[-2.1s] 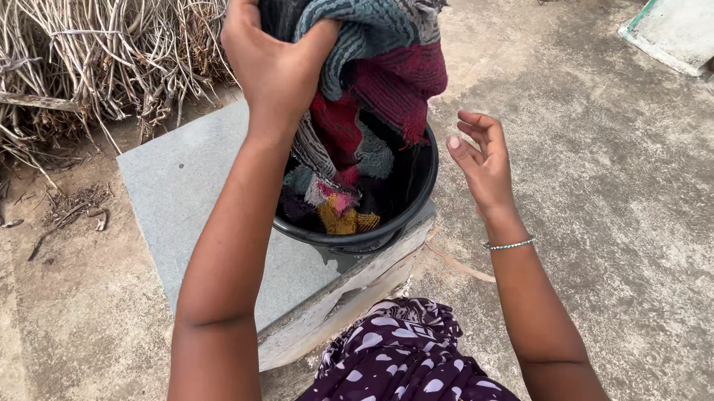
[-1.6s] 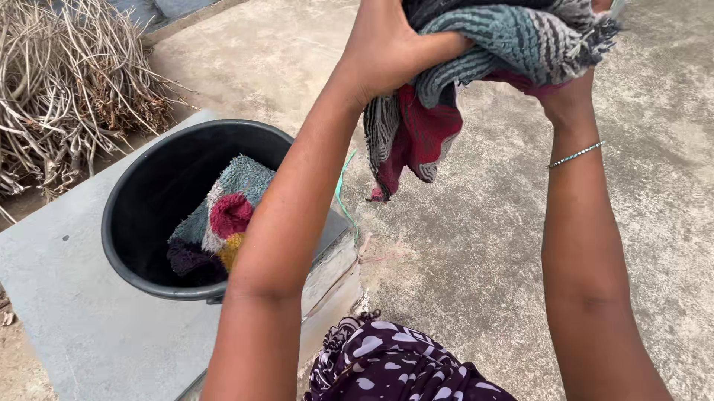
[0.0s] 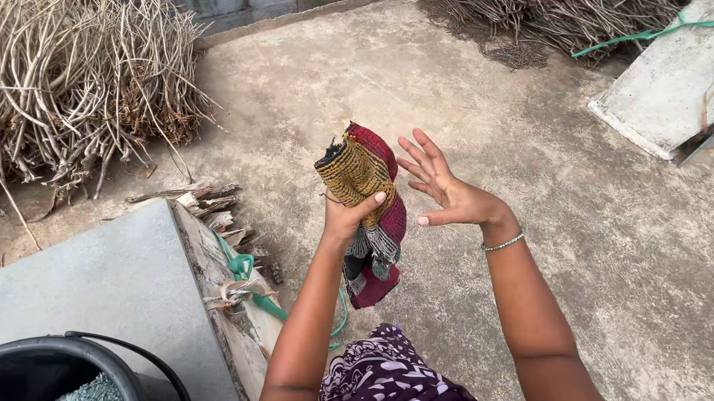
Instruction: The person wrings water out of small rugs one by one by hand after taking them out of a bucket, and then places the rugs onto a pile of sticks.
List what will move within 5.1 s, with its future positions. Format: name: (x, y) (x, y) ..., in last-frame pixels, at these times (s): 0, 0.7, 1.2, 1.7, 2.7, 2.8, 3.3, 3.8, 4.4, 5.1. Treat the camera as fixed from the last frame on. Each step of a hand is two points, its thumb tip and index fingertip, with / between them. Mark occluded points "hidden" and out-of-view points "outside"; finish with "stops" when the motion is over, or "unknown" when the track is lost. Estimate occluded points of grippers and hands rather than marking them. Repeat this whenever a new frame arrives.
multicolored hexagon-patterned rug: (366, 212) (346, 126) (288, 44) (263, 42) outside outside (300, 49) (311, 11) outside outside
left hand: (386, 195)/(375, 171) (338, 313)/(330, 315) (269, 109)/(232, 69) (278, 53)/(276, 36) (230, 7)/outside (257, 21)/(294, 18) (318, 44)/(316, 56) (318, 22)/(314, 15) outside outside
right hand: (407, 228)/(406, 132) (348, 131)/(350, 88) (290, 53)/(303, 14) (254, 13)/outside outside outside (284, 9)/(288, 4) outside outside outside

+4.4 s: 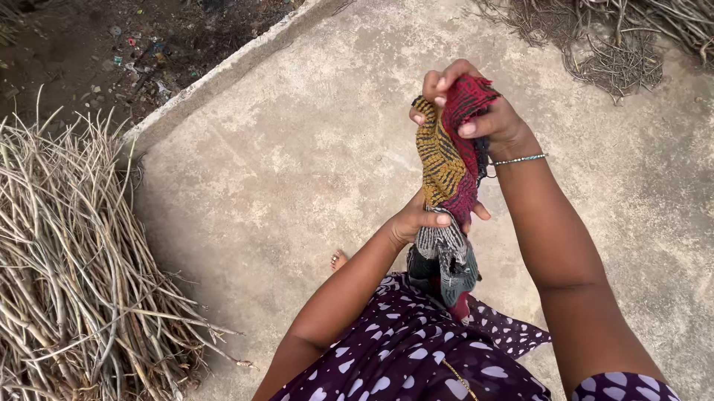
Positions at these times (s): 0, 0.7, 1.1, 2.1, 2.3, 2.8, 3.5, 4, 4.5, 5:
multicolored hexagon-patterned rug: (448, 195) (425, 24) outside (377, 30) outside outside outside outside outside (387, 24)
left hand: (444, 217)/(471, 183) (439, 64)/(435, 38) (423, 7)/outside outside/(389, 1) outside outside outside outside outside outside
right hand: (471, 132)/(446, 69) outside outside outside outside outside outside outside outside outside

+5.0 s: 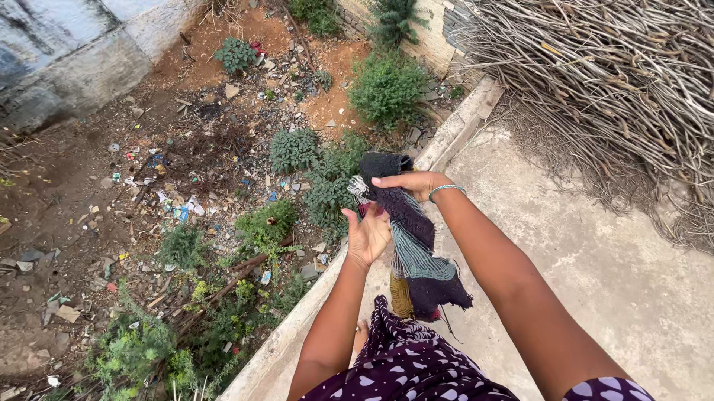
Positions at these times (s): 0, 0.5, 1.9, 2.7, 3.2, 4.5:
multicolored hexagon-patterned rug: (411, 234) (405, 230) (415, 218) (407, 218) (406, 241) (417, 231)
left hand: (343, 209)/(384, 198) (378, 192)/(404, 189) (421, 234)/(442, 230) (444, 239)/(413, 217) (400, 233)/(384, 205) (436, 226)/(383, 189)
right hand: (377, 177)/(374, 188) (374, 145)/(377, 131) (462, 136)/(445, 108) (392, 173)/(399, 134) (438, 149)/(421, 134) (391, 157)/(402, 146)

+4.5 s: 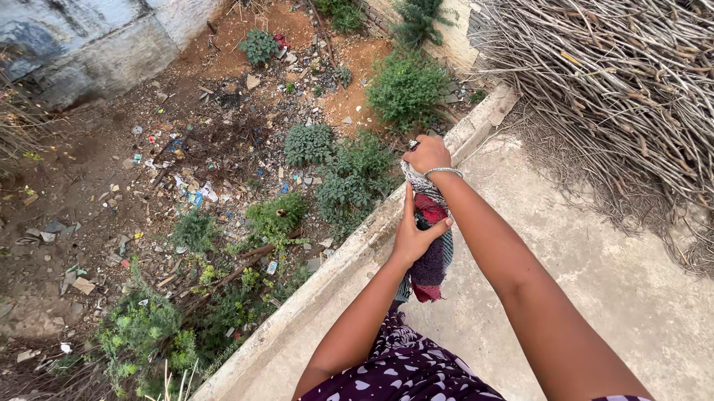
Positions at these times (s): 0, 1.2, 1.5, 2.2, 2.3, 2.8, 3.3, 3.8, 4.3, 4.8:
multicolored hexagon-patterned rug: (427, 228) (420, 251) (423, 248) (404, 229) (402, 229) (401, 256) (424, 270) (417, 245) (415, 247) (408, 246)
left hand: (448, 223)/(398, 183) (447, 288)/(449, 253) (445, 224)/(438, 219) (418, 210)/(385, 199) (415, 218)/(381, 198) (370, 241)/(412, 236) (444, 298)/(445, 284) (425, 214)/(422, 208) (418, 203)/(408, 197) (414, 210)/(396, 206)
right hand: (407, 154)/(418, 144) (386, 197)/(381, 171) (372, 182)/(370, 161) (371, 169)/(374, 152) (372, 168)/(384, 146) (469, 163)/(401, 97) (397, 214)/(403, 210) (349, 185)/(345, 169) (347, 197)/(348, 191) (327, 189)/(358, 189)

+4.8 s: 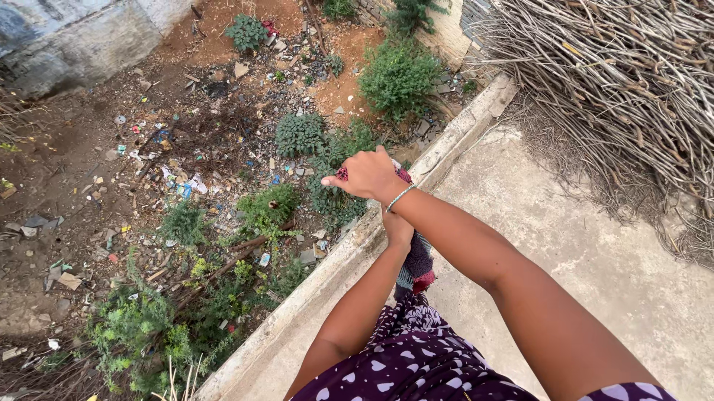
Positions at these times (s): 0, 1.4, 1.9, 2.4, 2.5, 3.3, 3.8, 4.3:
multicolored hexagon-patterned rug: (413, 234) (643, 311) outside outside outside outside outside outside
left hand: (416, 198)/(398, 193) (584, 368)/(587, 299) outside outside outside outside outside outside
right hand: (330, 179)/(361, 178) (679, 316)/(670, 300) outside outside outside outside outside outside

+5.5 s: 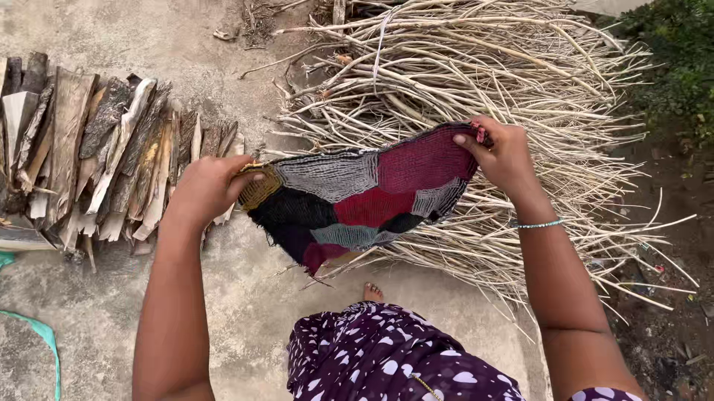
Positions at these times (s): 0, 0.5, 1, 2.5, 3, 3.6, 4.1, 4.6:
multicolored hexagon-patterned rug: (357, 198) outside (484, 141) (464, 155) hidden hidden hidden hidden
left hand: (258, 176)/(256, 161) outside (442, 207)/(451, 205) (232, 312)/(195, 307) (107, 389)/outside outside outside outside
right hand: (457, 138)/(464, 125) (552, 16)/(554, 7) (593, 195)/(588, 185) (292, 282)/(282, 283) (211, 293)/(207, 297) outside outside outside

